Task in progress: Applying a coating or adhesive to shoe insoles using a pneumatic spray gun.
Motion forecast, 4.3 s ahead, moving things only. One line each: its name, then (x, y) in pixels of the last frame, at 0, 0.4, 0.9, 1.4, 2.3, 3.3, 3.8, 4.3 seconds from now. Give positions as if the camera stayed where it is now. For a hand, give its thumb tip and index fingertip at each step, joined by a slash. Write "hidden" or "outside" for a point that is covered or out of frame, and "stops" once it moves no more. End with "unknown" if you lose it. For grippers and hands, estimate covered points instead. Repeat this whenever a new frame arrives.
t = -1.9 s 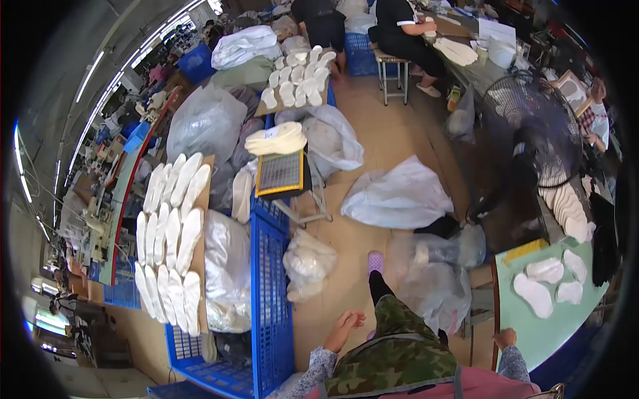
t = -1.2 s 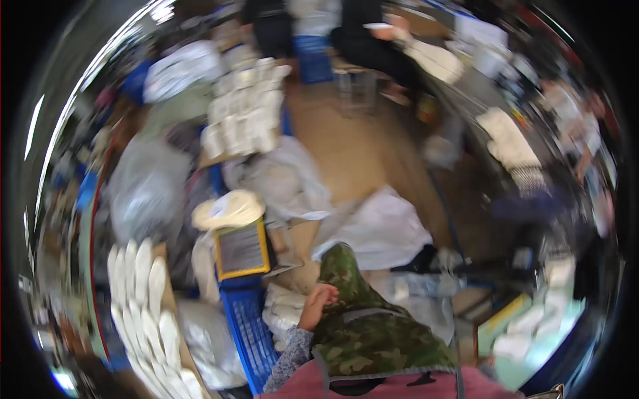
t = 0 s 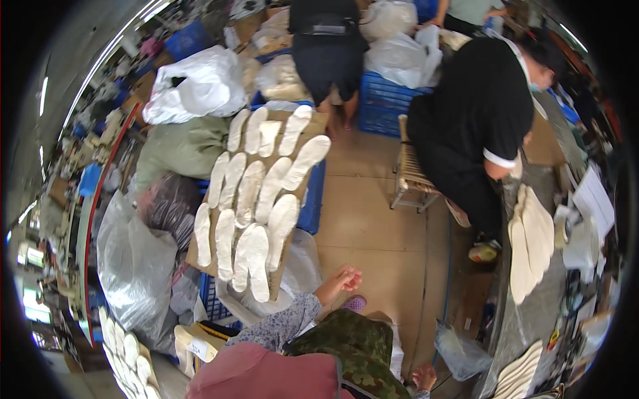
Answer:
left hand: (352, 273)/(359, 274) (311, 227)/(319, 227) (275, 243)/(280, 241) (273, 214)/(278, 215) (277, 164)/(269, 170) (275, 176)/(263, 179) (272, 165)/(266, 164) (272, 200)/(270, 197)
right hand: (423, 368)/(420, 367) (440, 307)/(435, 313) (307, 142)/(306, 145) (278, 138)/(282, 138) (283, 136)/(281, 139) (282, 126)/(282, 128) (327, 121)/(334, 117) (333, 150)/(334, 151)

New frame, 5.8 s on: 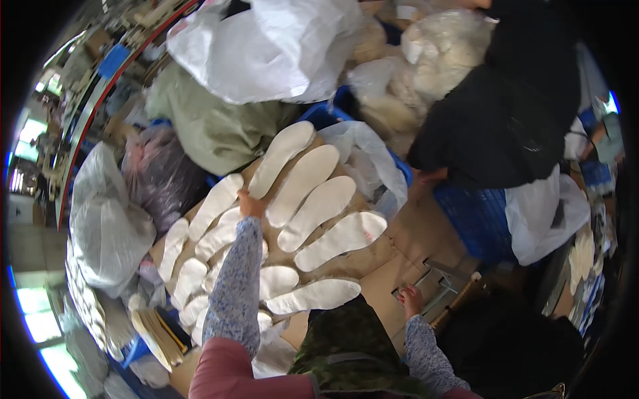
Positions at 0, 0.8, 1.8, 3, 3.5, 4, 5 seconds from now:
cardboard tray of insoles: (272, 237) (270, 257) (270, 257) hidden hidden hidden hidden
large brown cardboard sheet: hidden hidden hidden (541, 352) (540, 354) (548, 366) hidden
left hand: (252, 200)/(246, 192) (212, 184)/(219, 184) (385, 352)/(387, 352) (411, 346)/(410, 351) (411, 359)/(410, 364) (408, 362)/(408, 368) (360, 316)/(359, 326)
right hand: (402, 291)/(405, 286) (382, 351)/(377, 351) outside (507, 374)/(502, 373) (510, 371)/(502, 375) (532, 375)/(533, 373) unknown

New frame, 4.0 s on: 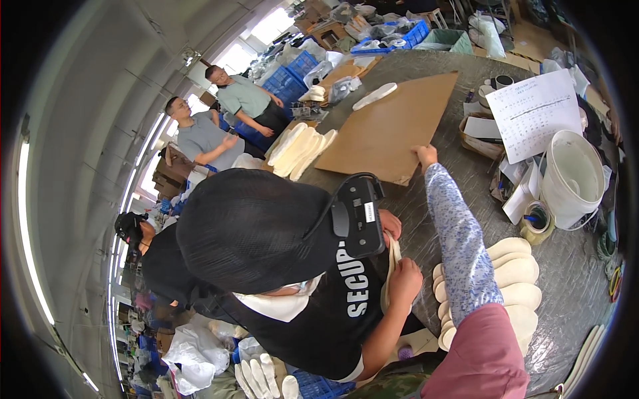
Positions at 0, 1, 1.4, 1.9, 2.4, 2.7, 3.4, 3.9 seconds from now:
large brown cardboard sheet: (391, 130) (489, 111) (565, 144) hidden hidden hidden hidden hidden
left hand: (363, 354)/(370, 354) (331, 377)/(336, 380) (342, 371)/(344, 373) (381, 375)/(383, 375) outside outside unknown
right hand: (413, 147)/(414, 143) (541, 92)/(535, 86) unknown

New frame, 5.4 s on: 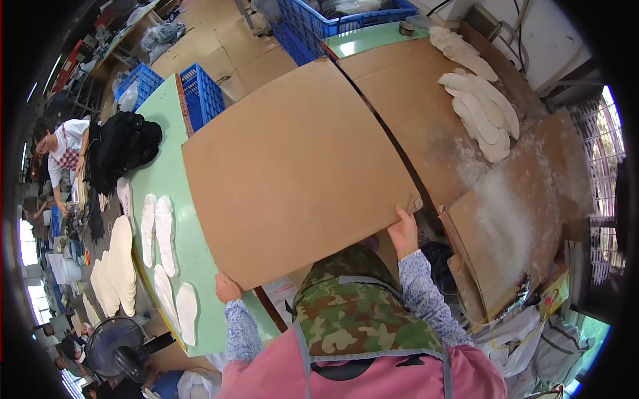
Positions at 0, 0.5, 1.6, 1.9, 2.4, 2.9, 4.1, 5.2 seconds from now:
large brown cardboard sheet: (298, 175) (291, 160) (388, 129) stops
white fabric insole: (471, 105) (471, 105) (471, 105) (471, 105) (492, 103) (531, 197) (530, 252) (499, 236)
left hand: (221, 273)/(225, 276) (254, 268)/(254, 269) (267, 218)/(260, 208) (448, 113)/(455, 108) (487, 96)/(494, 92) (540, 195)/(534, 208) (503, 237)/(506, 237) (487, 238)/(503, 225)
right hand: (398, 207)/(399, 196) (397, 157)/(389, 154) (367, 211)/(364, 211) (431, 224)/(424, 215) (484, 196)/(487, 188) (550, 205)/(552, 199) (553, 267)/(551, 260) (502, 250)/(516, 249)

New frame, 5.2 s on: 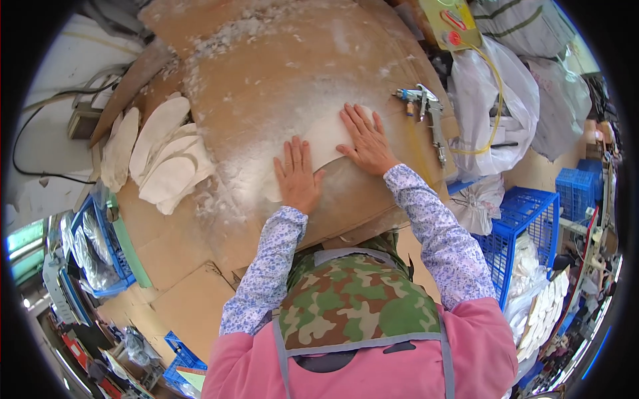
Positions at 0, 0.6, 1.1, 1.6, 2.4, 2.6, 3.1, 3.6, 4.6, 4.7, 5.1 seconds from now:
metal spray gun: (427, 108) (426, 105) (429, 143) (393, 141) (410, 129) (395, 137) (366, 152) (339, 167) (289, 204) (299, 192) (352, 144)
left hand: (318, 173)/(303, 143) (319, 171)/(320, 144) (354, 152)/(364, 127) (356, 163)/(358, 138) (357, 163)/(359, 138) (356, 168)/(354, 142) (350, 180)/(342, 152) (327, 197)/(318, 171) (303, 221)/(289, 197) (303, 221)/(289, 196) (294, 222)/(286, 197)
right hand: (341, 145)/(347, 112) (430, 130)/(440, 121) (430, 168)/(425, 166) (398, 166)/(396, 157) (414, 157)/(417, 149) (403, 164)/(405, 156) (382, 174)/(383, 162) (360, 186)/(363, 176) (323, 218)/(323, 204) (331, 208)/(332, 195) (368, 166)/(370, 158)

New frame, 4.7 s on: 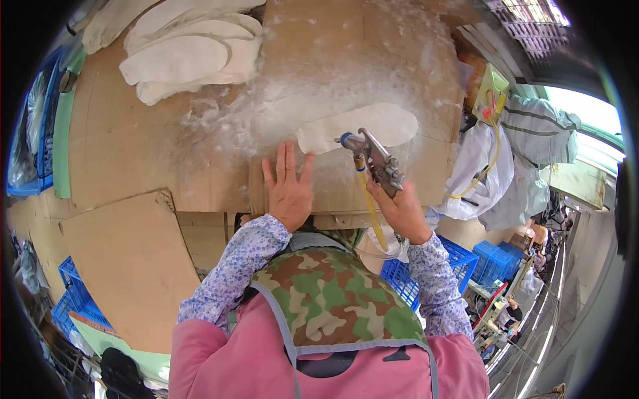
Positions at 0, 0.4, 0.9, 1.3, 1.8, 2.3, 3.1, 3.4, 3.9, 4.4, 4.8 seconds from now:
white fabric insole: (357, 128) (357, 128) (357, 128) (355, 124) (355, 123) (153, 176) (70, 230) (84, 218) (87, 222) (74, 233) (74, 233)
metal spray gun: (374, 159) (422, 146) (447, 145) (443, 141) stops
left hand: (306, 185)/(311, 154) (298, 182)/(307, 153) (282, 134)/(279, 118) (274, 128)/(272, 122) (297, 131)/(295, 118) (121, 241)/(109, 228) (84, 272)/(82, 275) (90, 266)/(88, 267) (88, 279)/(90, 277) (82, 227)/(75, 223) (160, 68)/(162, 33)
right hand: (371, 187)/(373, 175) (408, 167)/(408, 161) (448, 153)/(436, 153) (430, 149)/(431, 143) (410, 122)/(408, 120) (235, 88)/(234, 86) (70, 174)/(72, 172) (80, 158)/(83, 154) (151, 170)/(151, 168) (206, 105)/(212, 106) (214, 50)/(216, 41)

